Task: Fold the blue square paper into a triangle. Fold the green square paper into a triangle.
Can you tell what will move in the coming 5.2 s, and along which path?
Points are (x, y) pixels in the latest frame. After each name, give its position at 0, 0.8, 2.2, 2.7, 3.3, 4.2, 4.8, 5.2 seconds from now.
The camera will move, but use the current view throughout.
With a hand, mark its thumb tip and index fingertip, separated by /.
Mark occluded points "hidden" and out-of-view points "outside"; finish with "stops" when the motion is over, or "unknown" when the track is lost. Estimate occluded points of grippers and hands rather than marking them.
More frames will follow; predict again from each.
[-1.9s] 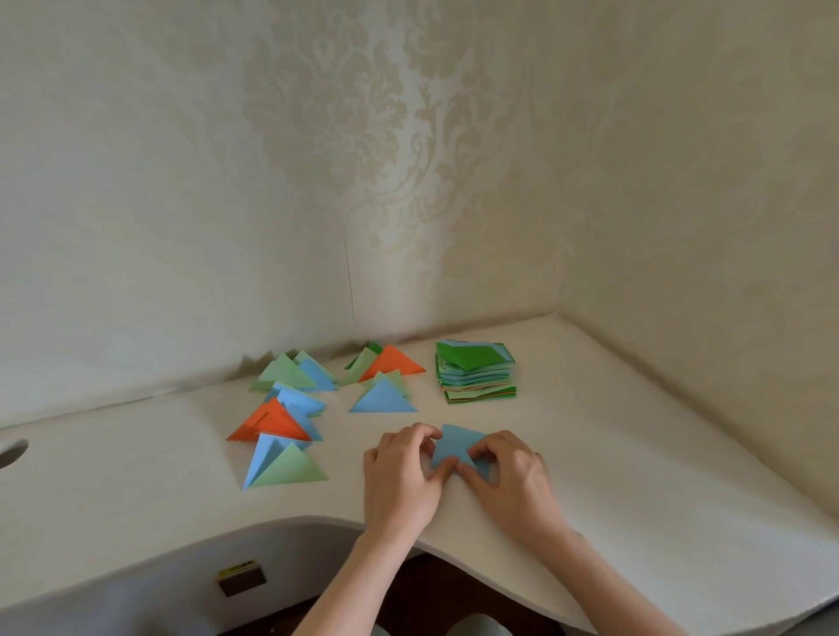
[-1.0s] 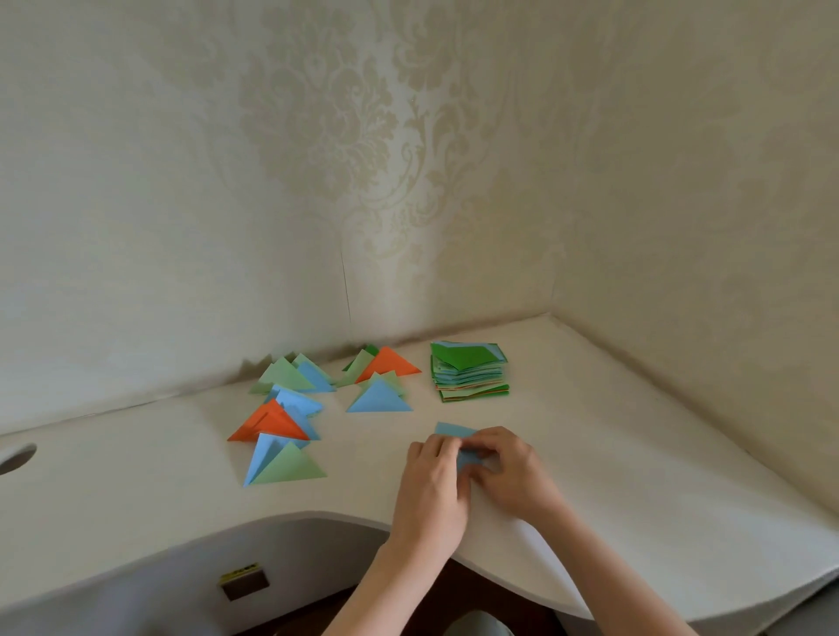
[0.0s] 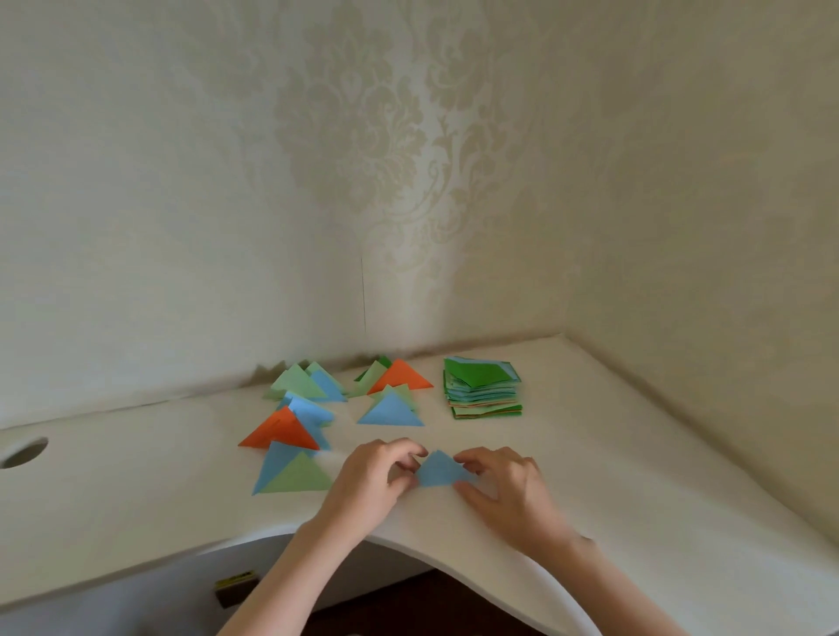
blue folding paper: (443, 471) (438, 467) (431, 462) (393, 423) (395, 413) (389, 418) stops
dark green folding paper: (478, 372) (478, 372) (478, 372) (462, 371) (462, 410) (474, 459) (476, 460) (469, 464)
left hand: (414, 473)/(426, 452) (433, 461)/(425, 433) (422, 457)/(418, 441) (386, 426)/(381, 408) (403, 430)/(391, 414) (466, 468)/(463, 453) (447, 472)/(463, 452) (445, 480)/(462, 465)
right hand: (459, 477)/(453, 453) (449, 474)/(451, 449) (475, 416)/(476, 407) (462, 377)/(464, 380) (473, 423)/(478, 421) (467, 479)/(475, 447) (474, 478)/(475, 464) (483, 468)/(486, 477)

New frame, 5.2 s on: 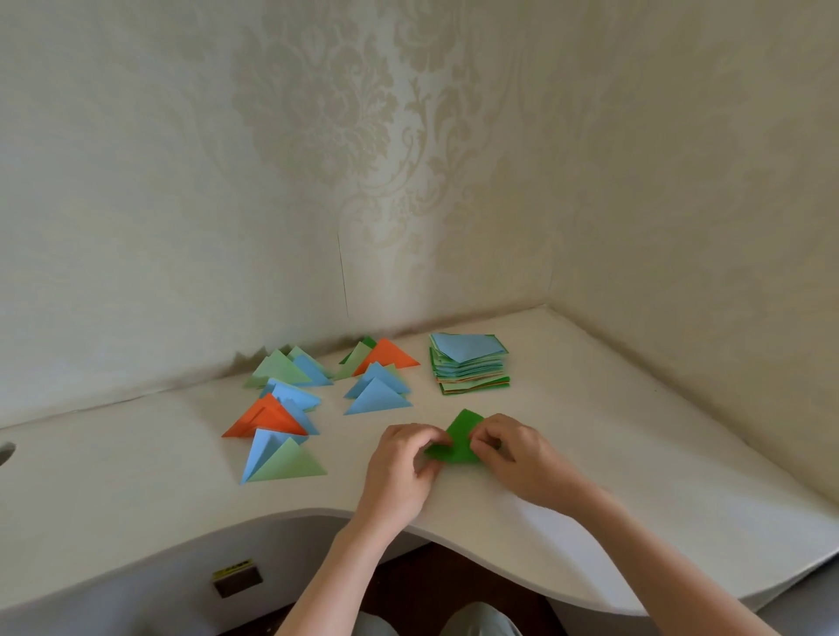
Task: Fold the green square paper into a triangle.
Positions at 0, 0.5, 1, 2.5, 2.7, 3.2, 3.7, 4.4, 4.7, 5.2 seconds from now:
dark green folding paper: (460, 438) (461, 440) (464, 439) (445, 450) (442, 449) (440, 441) (439, 447) (441, 451) (441, 449) (385, 413)
left hand: (437, 456)/(453, 440) (448, 452)/(449, 443) (461, 443)/(453, 420) (447, 470)/(442, 448) (426, 459)/(425, 451) (438, 441)/(436, 424) (436, 444)/(422, 426) (421, 443)/(422, 436) (440, 450)/(431, 424) (374, 412)/(375, 392)
right hand: (473, 441)/(477, 450) (470, 464)/(477, 462) (465, 458)/(477, 447) (487, 465)/(452, 428) (456, 459)/(449, 431) (442, 445)/(447, 428) (440, 453)/(447, 433) (464, 452)/(457, 434) (465, 451)/(457, 434) (468, 375)/(468, 364)

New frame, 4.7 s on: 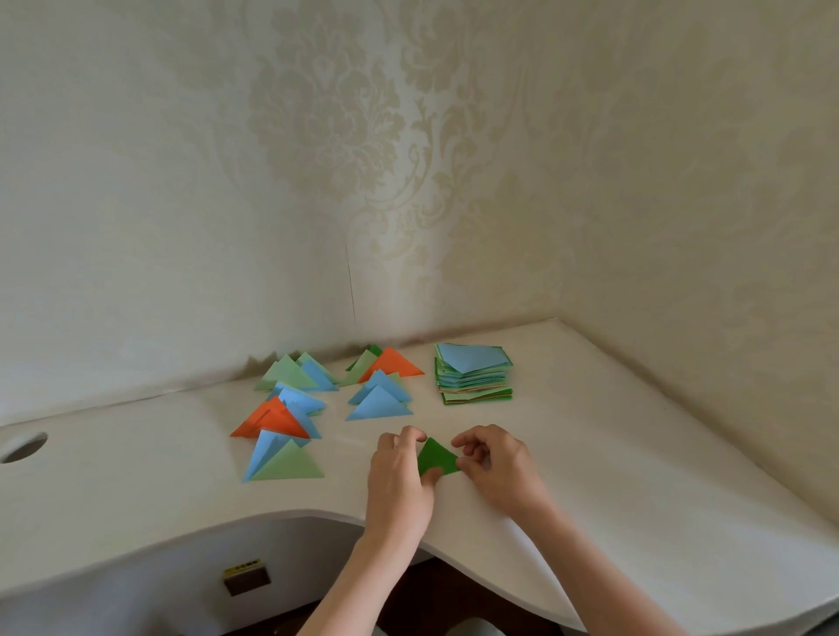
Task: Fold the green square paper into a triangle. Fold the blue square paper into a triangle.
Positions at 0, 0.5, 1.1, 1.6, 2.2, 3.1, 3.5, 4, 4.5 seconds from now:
dark green folding paper: (437, 458) (384, 420) (383, 420) (387, 419) (377, 420) stops
blue folding paper: (472, 357) (472, 357) (462, 353) (467, 415) (473, 437) (468, 441) (470, 442) (475, 446) (471, 450)
left hand: (436, 459)/(428, 432) (373, 418)/(375, 398) (372, 419)/(373, 419) (384, 418)/(374, 415) (459, 457)/(457, 452) (436, 457)/(449, 439) (434, 456)/(451, 442) (454, 458)/(455, 459) (464, 452)/(456, 440)
right hand: (461, 461)/(455, 444) (469, 385)/(470, 374) (470, 364)/(472, 365) (480, 435)/(483, 439) (460, 463)/(468, 451) (467, 469)/(466, 447) (476, 461)/(478, 462) (494, 474)/(492, 477) (485, 468)/(495, 480)

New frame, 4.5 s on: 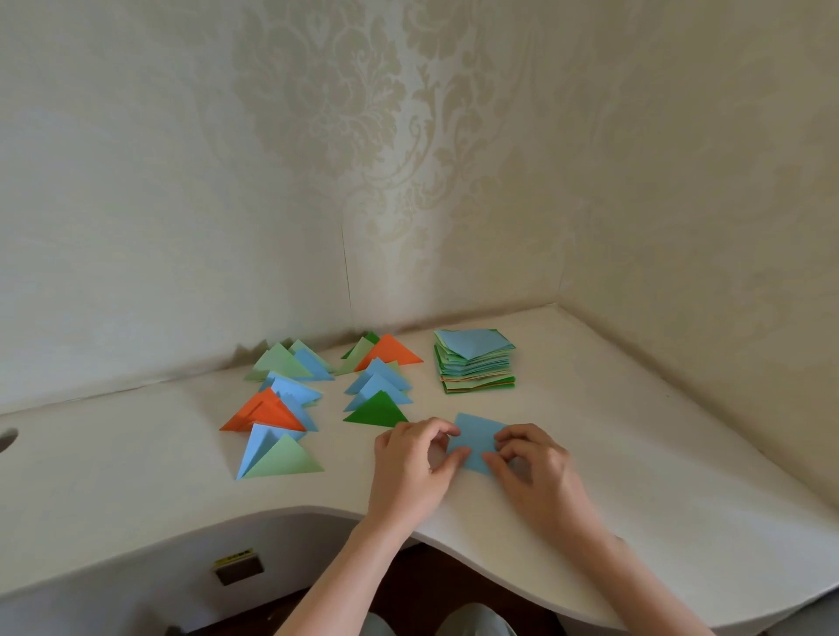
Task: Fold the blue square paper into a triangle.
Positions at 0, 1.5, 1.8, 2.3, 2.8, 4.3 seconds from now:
blue folding paper: (476, 441) (492, 452) (468, 461) (452, 446) (450, 450) (375, 414)
left hand: (470, 443)/(461, 431) (495, 474)/(481, 427) (465, 480)/(457, 466) (443, 448)/(434, 435) (428, 452)/(425, 432) (369, 419)/(364, 394)
right hand: (490, 458)/(501, 471) (541, 475)/(507, 432) (496, 489)/(469, 441) (465, 451)/(467, 437) (458, 455)/(468, 425) (480, 382)/(477, 370)

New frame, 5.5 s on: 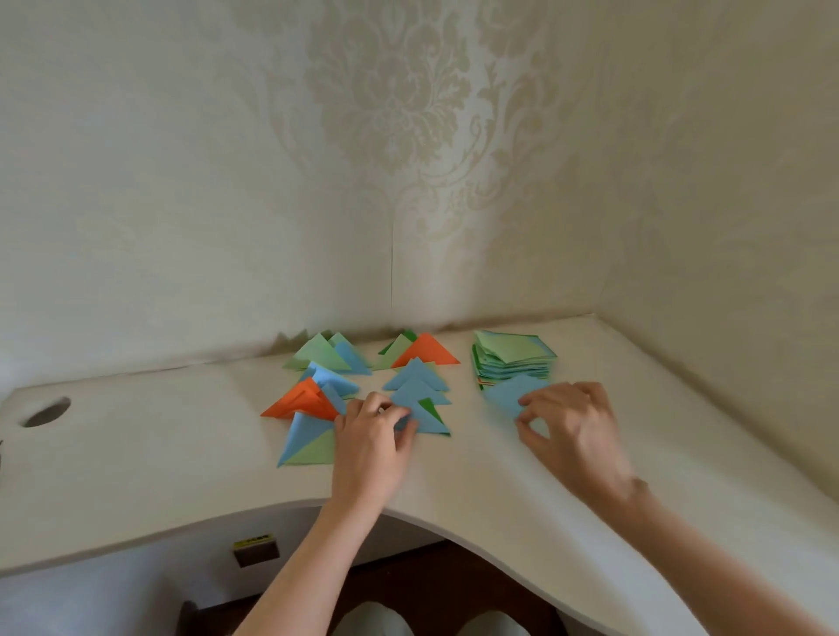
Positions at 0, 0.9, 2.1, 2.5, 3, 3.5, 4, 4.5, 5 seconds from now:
blue folding paper: (514, 396) (526, 439) (528, 449) (527, 451) (526, 449) (528, 453) (529, 448) (501, 463) (491, 447)
left hand: (413, 418)/(408, 413) (517, 460)/(516, 442) (490, 462)/(508, 451) (508, 461)/(509, 446) (521, 456)/(512, 421) (486, 445)/(505, 426) (544, 492)/(541, 450) (476, 478)/(483, 455) (490, 448)/(473, 421)
right hand: (528, 421)/(530, 426) (516, 466)/(520, 444) (539, 477)/(541, 469) (535, 482)/(544, 487) (526, 473)/(536, 459) (540, 485)/(540, 447) (549, 484)/(540, 446) (529, 488)/(517, 442) (489, 451)/(504, 431)

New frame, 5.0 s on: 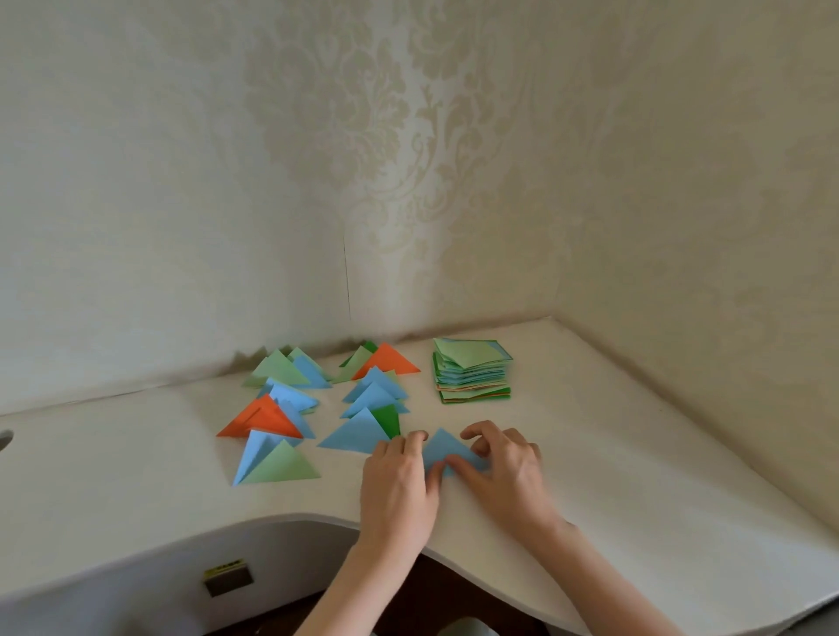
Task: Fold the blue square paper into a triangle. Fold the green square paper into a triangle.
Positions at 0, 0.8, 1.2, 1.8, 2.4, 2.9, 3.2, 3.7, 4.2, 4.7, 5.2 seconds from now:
blue folding paper: (447, 451) (443, 461) (447, 459) (445, 458) (370, 437) (378, 424) (382, 424) (373, 422) stops
light green folding paper: (469, 351) (469, 351) (469, 351) (469, 351) (469, 351) (463, 353) (497, 401) (491, 441) (488, 448) (482, 447) (487, 456)
left hand: (446, 452)/(430, 427) (413, 459)/(417, 441) (437, 452)/(422, 430) (444, 456)/(424, 434) (358, 437)/(356, 423) (365, 424)/(366, 420) (373, 423)/(369, 428) (478, 466)/(471, 452) (468, 459)/(476, 446) (450, 468)/(474, 445) (472, 464)/(475, 449)
right hand: (447, 456)/(461, 435) (468, 463)/(466, 440) (467, 460)/(464, 439) (468, 461)/(463, 440) (457, 367)/(464, 351) (472, 357)/(476, 360) (501, 420)/(504, 421) (483, 472)/(487, 467) (484, 472)/(489, 443) (495, 464)/(498, 471) (498, 483)/(506, 480)

